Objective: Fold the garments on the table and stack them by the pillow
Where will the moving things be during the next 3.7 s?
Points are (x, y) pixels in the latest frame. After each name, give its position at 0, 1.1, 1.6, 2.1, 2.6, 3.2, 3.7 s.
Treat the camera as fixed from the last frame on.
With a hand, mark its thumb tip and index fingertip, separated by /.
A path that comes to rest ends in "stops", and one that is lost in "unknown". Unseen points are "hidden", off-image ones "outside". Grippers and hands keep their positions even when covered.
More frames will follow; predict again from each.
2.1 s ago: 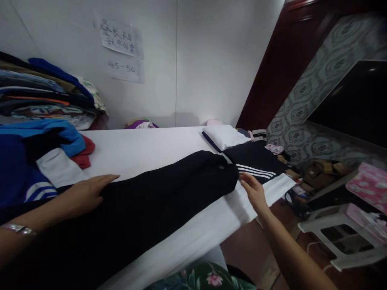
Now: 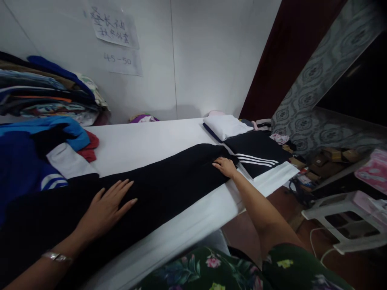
left hand: (134, 202)/(133, 183) (136, 202)/(135, 185) (136, 206)/(135, 187) (75, 221)/(61, 212) (50, 221)/(35, 209) (70, 210)/(63, 199) (107, 210)/(104, 196)
right hand: (213, 164)/(212, 163) (180, 176)/(181, 166) (200, 161)/(199, 157) (202, 163)/(200, 159) (200, 162)/(199, 155) (199, 162)/(198, 156) (178, 163)/(180, 153)

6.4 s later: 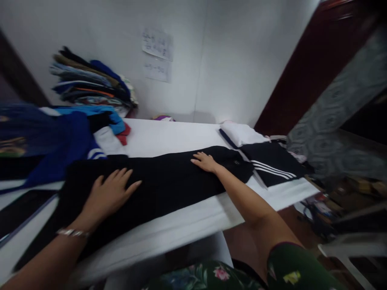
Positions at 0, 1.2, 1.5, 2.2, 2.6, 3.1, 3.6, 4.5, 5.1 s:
right hand: (190, 161)/(191, 156) (205, 204)/(198, 186) (219, 187)/(213, 177) (210, 172)/(208, 171) (210, 169)/(208, 171) (209, 171)/(209, 171) (209, 167)/(209, 167) (218, 186)/(214, 171) (186, 192)/(184, 174)

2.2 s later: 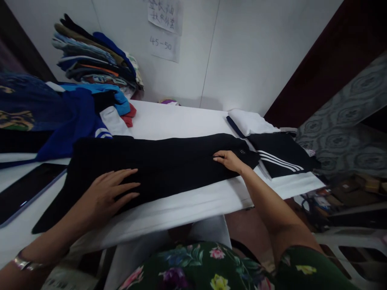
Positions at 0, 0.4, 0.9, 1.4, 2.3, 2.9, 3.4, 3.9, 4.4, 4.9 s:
left hand: (136, 195)/(139, 185) (133, 194)/(138, 185) (138, 182)/(139, 176) (138, 185)/(140, 172) (136, 186)/(142, 174) (130, 187)/(130, 177) (123, 183)/(126, 178) (89, 148)/(74, 143) (89, 145)/(76, 144) (96, 142)/(91, 142)
right hand: (214, 158)/(212, 158) (214, 156)/(212, 158) (212, 157)/(213, 158) (212, 154)/(213, 155) (221, 173)/(218, 158) (189, 176)/(188, 159) (181, 161)/(182, 148) (182, 165)/(184, 153) unknown

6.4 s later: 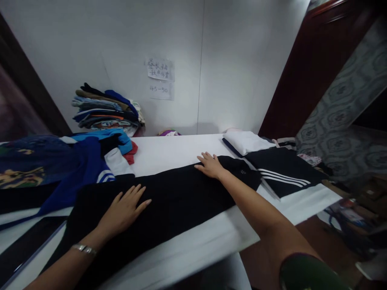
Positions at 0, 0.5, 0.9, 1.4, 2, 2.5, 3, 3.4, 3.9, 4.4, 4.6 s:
plain black garment: (166, 205) (166, 205) (166, 205) (166, 205) (166, 205) (166, 205) (167, 206) (167, 206) (160, 209) (179, 193) (192, 176)
left hand: (146, 203)/(146, 188) (147, 203)/(146, 188) (146, 203)/(146, 189) (146, 203)/(147, 190) (135, 199)/(134, 187) (100, 215)/(81, 211) unknown
right hand: (197, 167)/(199, 158) (213, 165)/(217, 163) (204, 168)/(207, 163) (215, 165)/(218, 163) (182, 195)/(182, 182) (169, 194)/(169, 179) unknown

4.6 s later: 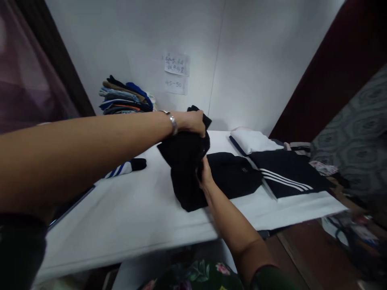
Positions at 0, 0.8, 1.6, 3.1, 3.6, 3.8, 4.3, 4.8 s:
plain black garment: (193, 165) (220, 167) (223, 178) (221, 174) stops
left hand: (206, 131)/(204, 123) (214, 159)/(212, 149) (230, 170)/(226, 162) (208, 149)/(203, 153) (219, 153)/(215, 150) (223, 162)/(219, 157) stops

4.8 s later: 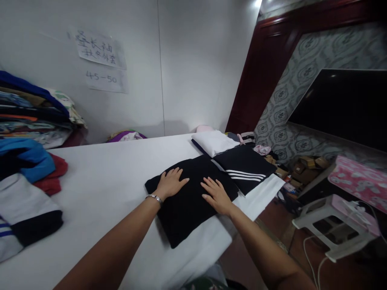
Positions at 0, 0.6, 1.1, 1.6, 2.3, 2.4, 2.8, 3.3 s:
plain black garment: (189, 197) (189, 197) (193, 197) (155, 215) (150, 218) stops
left hand: (188, 179)/(182, 170) (172, 173)/(169, 168) (167, 187)/(165, 186) (123, 195)/(118, 190) (117, 224)/(115, 206) (120, 226)/(116, 207) (134, 224)/(131, 203) (138, 228)/(133, 206)
right hand: (203, 196)/(200, 184) (235, 196)/(237, 187) (235, 184)/(231, 189) (207, 215)/(207, 211) (193, 191)/(196, 180) (188, 192)/(192, 178) (193, 192)/(194, 178) (193, 195)/(194, 183)

